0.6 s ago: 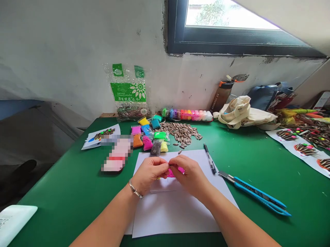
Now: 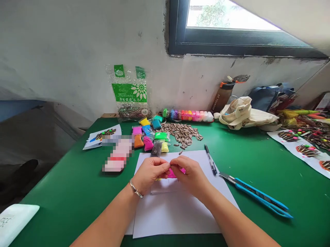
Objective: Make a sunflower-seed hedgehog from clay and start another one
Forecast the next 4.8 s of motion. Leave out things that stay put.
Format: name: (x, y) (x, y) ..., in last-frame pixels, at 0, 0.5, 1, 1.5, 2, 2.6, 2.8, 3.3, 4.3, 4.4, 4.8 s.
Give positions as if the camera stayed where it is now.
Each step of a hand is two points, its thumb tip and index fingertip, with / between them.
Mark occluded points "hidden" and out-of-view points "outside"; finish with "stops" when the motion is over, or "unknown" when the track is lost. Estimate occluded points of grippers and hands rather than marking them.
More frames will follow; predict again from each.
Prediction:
left hand: (175, 164)/(173, 170) (174, 164)/(173, 169) (175, 165)/(172, 166) (175, 164)/(172, 168) (173, 162)/(171, 164) (171, 161)/(169, 165) (171, 162)/(170, 161) (170, 159)/(166, 168) (170, 158)/(166, 167) (169, 157)/(165, 168) (171, 160)/(168, 168)
right hand: (175, 167)/(171, 171) (175, 167)/(171, 170) (176, 166)/(169, 166) (174, 167)/(174, 172) (175, 163)/(170, 166) (177, 159)/(175, 160) (178, 159)/(175, 155) (177, 159)/(182, 167) (176, 160)/(179, 171) (177, 159)/(180, 168) (176, 161)/(177, 170)

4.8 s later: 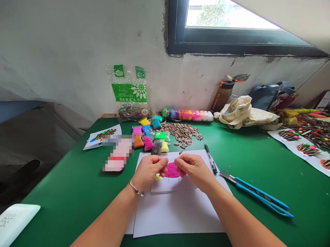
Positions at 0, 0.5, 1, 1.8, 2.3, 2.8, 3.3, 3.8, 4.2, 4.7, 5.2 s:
small dark clay leg piece: hidden hidden (176, 162) (177, 172) (178, 179) (179, 179) (179, 179) (177, 179) (177, 179) (177, 180) hidden
left hand: (171, 159)/(168, 168) (171, 159)/(168, 168) (169, 158)/(167, 159) stops
right hand: (175, 160)/(177, 169) (175, 161)/(174, 167) (177, 162)/(175, 163) (182, 178)/(176, 177) (184, 179)/(177, 180) (184, 178)/(180, 180) (184, 177)/(181, 182) (183, 181)/(177, 184) (187, 184)/(180, 189) (187, 187)/(179, 191) (186, 183)/(177, 186)

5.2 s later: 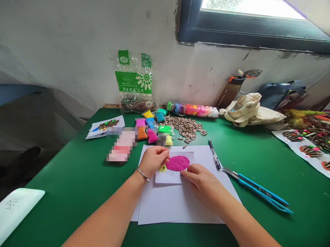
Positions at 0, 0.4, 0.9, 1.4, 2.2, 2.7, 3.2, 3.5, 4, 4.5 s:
right hand: (190, 176)/(181, 178) (190, 176)/(180, 177) (189, 176)/(180, 177) (192, 176)/(182, 177) (189, 177)/(181, 180) (190, 176)/(180, 176) (190, 173)/(181, 174) (192, 172)/(182, 169) (179, 155)/(172, 155) (174, 156)/(169, 156)

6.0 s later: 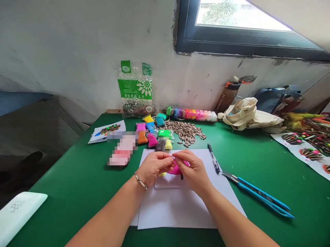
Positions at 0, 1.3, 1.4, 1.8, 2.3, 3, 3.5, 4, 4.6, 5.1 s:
small dark clay leg piece: (174, 158) hidden hidden (173, 164) (171, 177) (171, 179) (171, 178) (171, 179) hidden hidden
left hand: (177, 158)/(176, 160) (177, 159)/(177, 166) (177, 159)/(177, 166) (171, 152)/(171, 159) (169, 155)/(169, 161) stops
right hand: (177, 158)/(171, 156) (176, 160)/(172, 164) (176, 160)/(173, 162) (176, 164)/(173, 169) (175, 175)/(172, 182) (173, 176)/(170, 181) (174, 173)/(172, 178) (179, 180)/(171, 183) (179, 183)/(177, 190) (180, 182)/(175, 188)

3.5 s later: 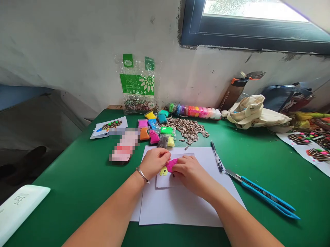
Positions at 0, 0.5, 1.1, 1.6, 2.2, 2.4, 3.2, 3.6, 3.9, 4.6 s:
left hand: (171, 154)/(172, 160) (170, 153)/(171, 159) (171, 154)/(172, 159) (171, 154)/(172, 160) (170, 154)/(172, 160) (170, 154)/(172, 160) (172, 162)/(174, 158) (174, 170)/(177, 164) (176, 169)/(176, 165) (177, 169)/(177, 164)
right hand: (176, 170)/(174, 175) (181, 177)/(172, 180) (181, 180)/(179, 187) (183, 179)/(177, 185) (182, 176)/(173, 179) (184, 173)/(175, 176) (189, 161)/(185, 161) stops

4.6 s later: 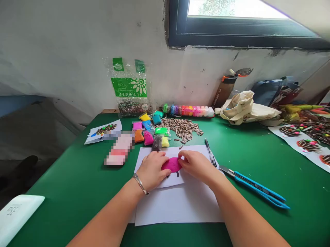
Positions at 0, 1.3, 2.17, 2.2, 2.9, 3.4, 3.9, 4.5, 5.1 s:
right hand: (182, 159)/(179, 160) (177, 184)/(170, 186) (177, 184)/(170, 184) (177, 184)/(170, 184) (179, 179)/(168, 175) (178, 181)/(167, 177) (179, 182)/(167, 179) (180, 178)/(169, 177) (179, 181)/(167, 177)

